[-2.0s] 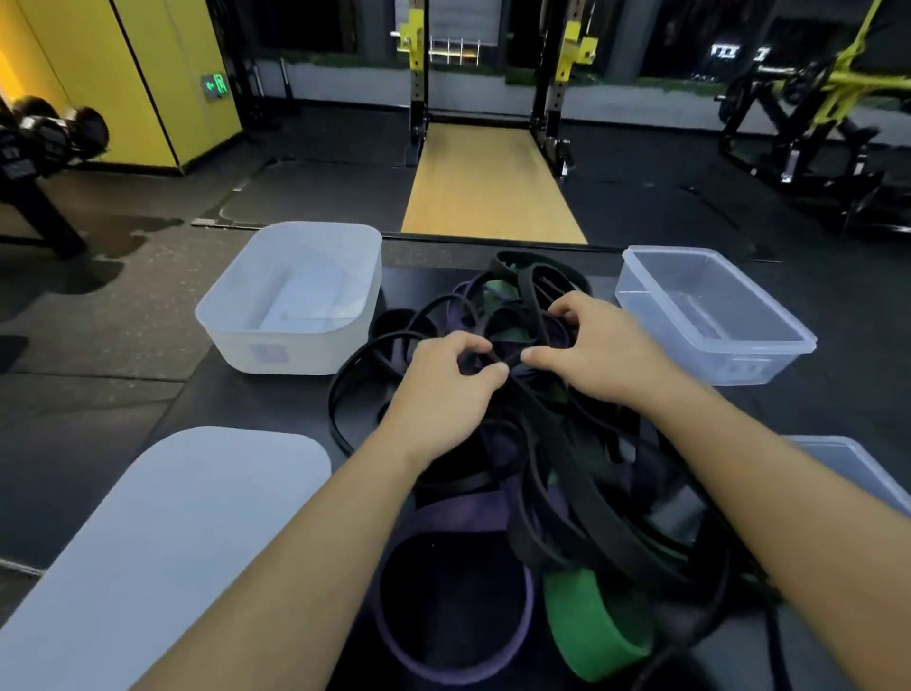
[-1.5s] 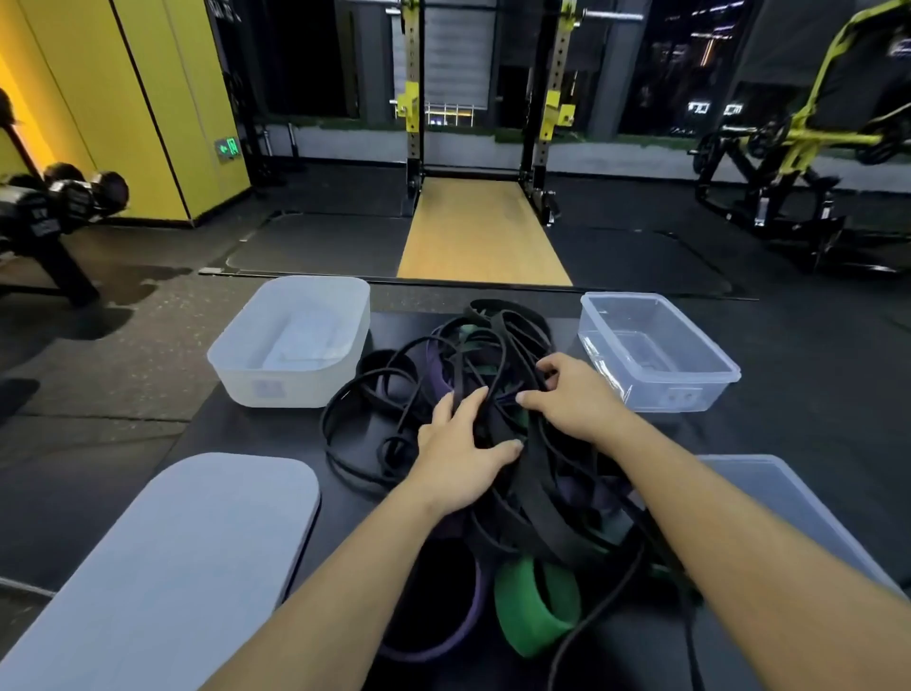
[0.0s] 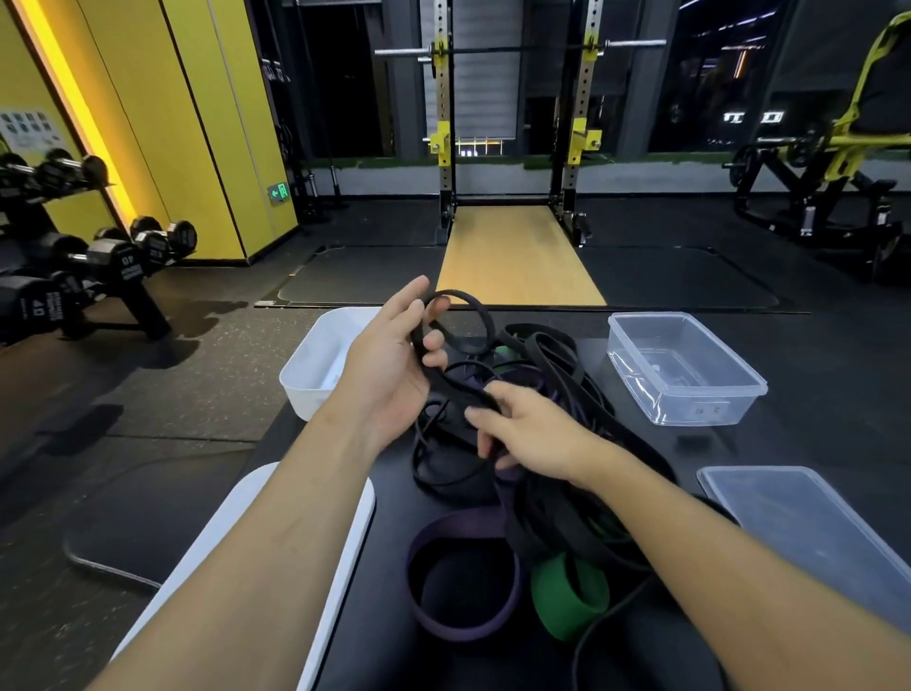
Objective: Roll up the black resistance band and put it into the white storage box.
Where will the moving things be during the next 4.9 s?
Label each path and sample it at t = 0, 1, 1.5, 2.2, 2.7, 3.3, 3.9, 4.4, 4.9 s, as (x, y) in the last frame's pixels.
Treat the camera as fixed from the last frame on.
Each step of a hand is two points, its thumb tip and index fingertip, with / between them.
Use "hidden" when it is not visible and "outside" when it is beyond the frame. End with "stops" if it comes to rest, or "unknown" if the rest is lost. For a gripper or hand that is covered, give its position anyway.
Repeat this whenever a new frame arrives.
thin black resistance band: (453, 373) (456, 377) (444, 322) (416, 341) (468, 374) (444, 309) (407, 349) (419, 386) (417, 392)
pile of purple, green and black bands: (555, 492) (555, 492) (555, 492) (555, 492) (555, 492) (555, 492) (555, 492) (586, 477) (601, 465)
left hand: (422, 308)/(431, 283) (544, 436)/(531, 434) (439, 267)/(445, 279) (405, 269)/(402, 287) (473, 386)/(454, 331) (468, 300)/(481, 297) (419, 303)/(419, 322) (430, 344)/(424, 364) (425, 361)/(417, 375)
right hand: (465, 412)/(466, 418) (459, 331)/(458, 314) (445, 492)/(426, 421) (484, 456)/(488, 460) (534, 314)/(521, 289) (509, 275)/(514, 247) (487, 428)/(486, 440) (488, 520)/(477, 493) (577, 481)/(570, 467)

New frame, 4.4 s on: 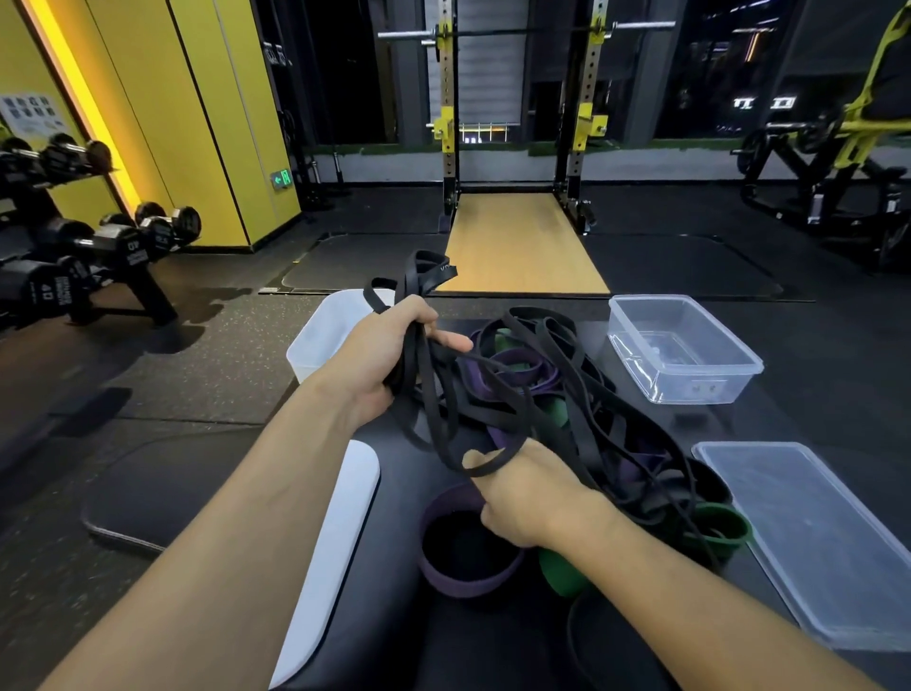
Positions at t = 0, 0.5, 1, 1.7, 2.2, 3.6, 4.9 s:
thin black resistance band: (423, 356) (420, 363) (413, 391) (446, 426) (449, 434) (435, 463) (469, 496)
pile of purple, green and black bands: (584, 449) (597, 439) (597, 440) (581, 450) (592, 444) (620, 427) (618, 430)
left hand: (434, 317)/(427, 335) (428, 334)/(421, 346) (427, 360)/(414, 374) (448, 387)/(440, 398) (452, 395)/(440, 404) (442, 407)/(430, 422) (450, 453)/(454, 493)
right hand: (488, 488)/(478, 463) (575, 451)/(569, 440) (500, 441)/(495, 421) (536, 366)/(532, 311) (566, 343)/(592, 304) (588, 514)/(596, 507) (488, 471)/(475, 413)

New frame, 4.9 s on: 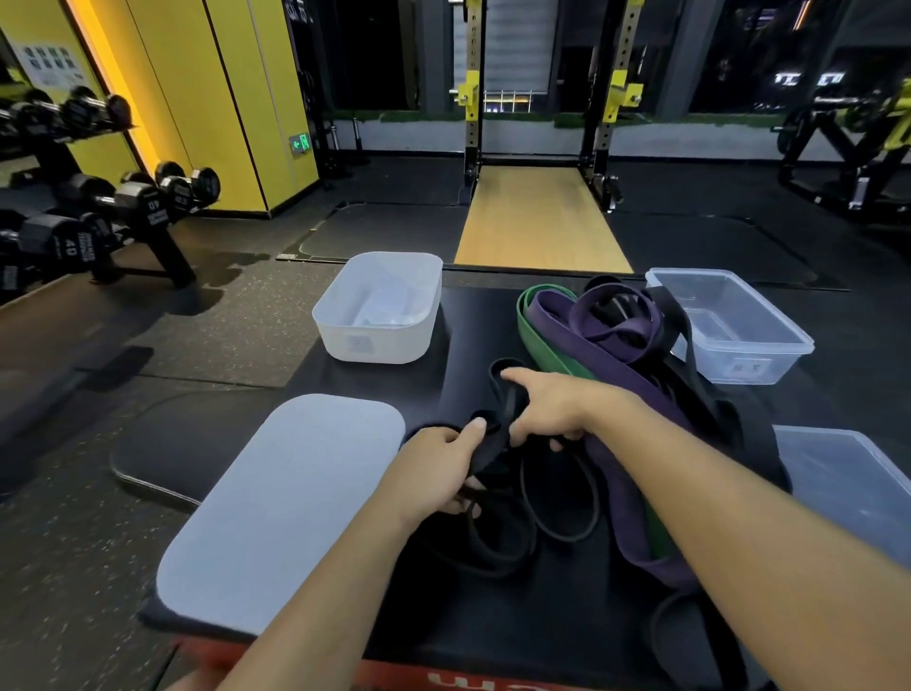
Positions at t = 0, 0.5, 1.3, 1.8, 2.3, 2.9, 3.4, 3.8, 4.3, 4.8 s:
thin black resistance band: (498, 463) (511, 434) (471, 368) (483, 417) (494, 414) (493, 389) (483, 409) (480, 415) (486, 438) (488, 435)
left hand: (482, 418)/(483, 459) (536, 477)/(476, 387) (525, 468)/(451, 380) (504, 460)/(460, 375) (447, 438)/(449, 426) (481, 473)/(485, 482) (465, 488)/(472, 472) (467, 497)/(477, 490) (525, 606)/(502, 567) (474, 550)/(489, 545)
right hand: (518, 439)/(505, 381) (576, 406)/(570, 413) (473, 400)/(504, 383) (516, 350)/(527, 339) (549, 418)/(543, 443) (561, 423)/(570, 440) (499, 467)/(538, 490) (504, 479)/(483, 476) (519, 518)/(492, 484) (542, 521)/(520, 506)

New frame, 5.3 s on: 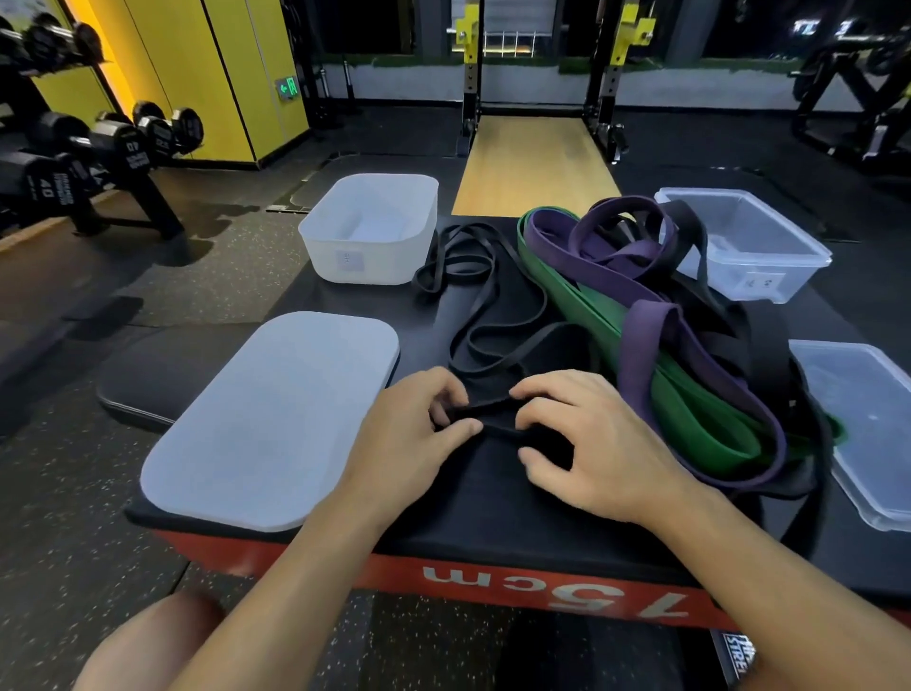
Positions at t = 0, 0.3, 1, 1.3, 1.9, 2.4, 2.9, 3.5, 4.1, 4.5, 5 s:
thin black resistance band: (495, 335) (488, 334) (483, 336) (481, 336) (483, 342) (480, 346) (485, 342) stops
left hand: (478, 424)/(465, 416) (483, 441)/(469, 430) (476, 434)/(475, 426) (476, 441)/(473, 432) (473, 436)/(491, 411) (475, 434)/(487, 431) (483, 438)/(489, 405) (463, 435)/(490, 432) (496, 443)/(492, 448) (501, 459)/(496, 457) (504, 466)/(497, 455)
right hand: (526, 448)/(524, 437) (514, 433)/(486, 411) (501, 435)/(477, 406) (498, 434)/(482, 417) (513, 448)/(500, 440) (512, 457)/(472, 451) (523, 443)/(509, 431) (518, 457)/(494, 448) (519, 452)/(504, 446) (520, 443)/(504, 430) (523, 449)/(499, 440)

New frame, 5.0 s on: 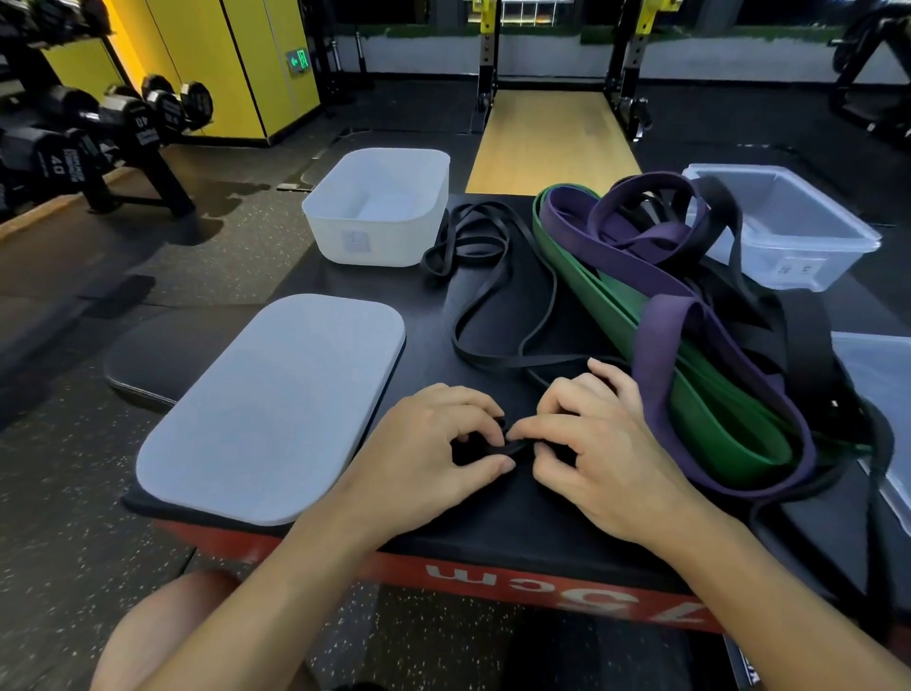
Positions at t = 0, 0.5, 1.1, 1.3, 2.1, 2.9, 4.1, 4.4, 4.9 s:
left hand: (514, 461)/(506, 448) (519, 479)/(487, 461) (490, 464)/(495, 417) (496, 469)/(509, 451) (503, 465)/(496, 461) (490, 448)/(504, 408) (488, 429)/(507, 431) (508, 446)/(510, 438) (503, 446)/(507, 434)
right hand: (535, 443)/(509, 432) (536, 439)/(500, 433) (526, 446)/(505, 437) (529, 447)/(504, 439) (534, 456)/(507, 443) (523, 447)/(506, 431) (515, 460)/(524, 449) (519, 462)/(517, 457) (528, 453)/(516, 443)

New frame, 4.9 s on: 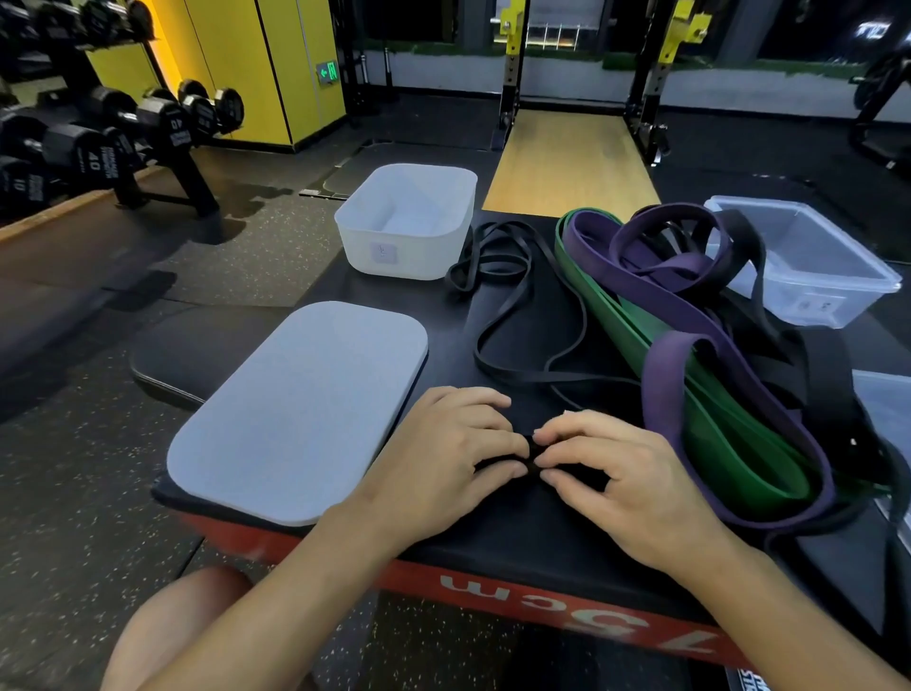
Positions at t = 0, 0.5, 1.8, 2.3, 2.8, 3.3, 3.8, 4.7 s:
left hand: (523, 463)/(525, 452) (525, 465)/(535, 426) (504, 449)/(545, 416) (514, 468)/(547, 419) (507, 459)/(539, 454) (502, 456)/(536, 460) (518, 478)/(526, 469) (511, 471)/(533, 455)
right hand: (545, 472)/(535, 461) (562, 464)/(563, 471) (536, 471)/(544, 428) (526, 475)/(546, 438) (552, 474)/(544, 469) (555, 479)/(547, 452) (533, 483)/(552, 466) (537, 482)/(562, 448)

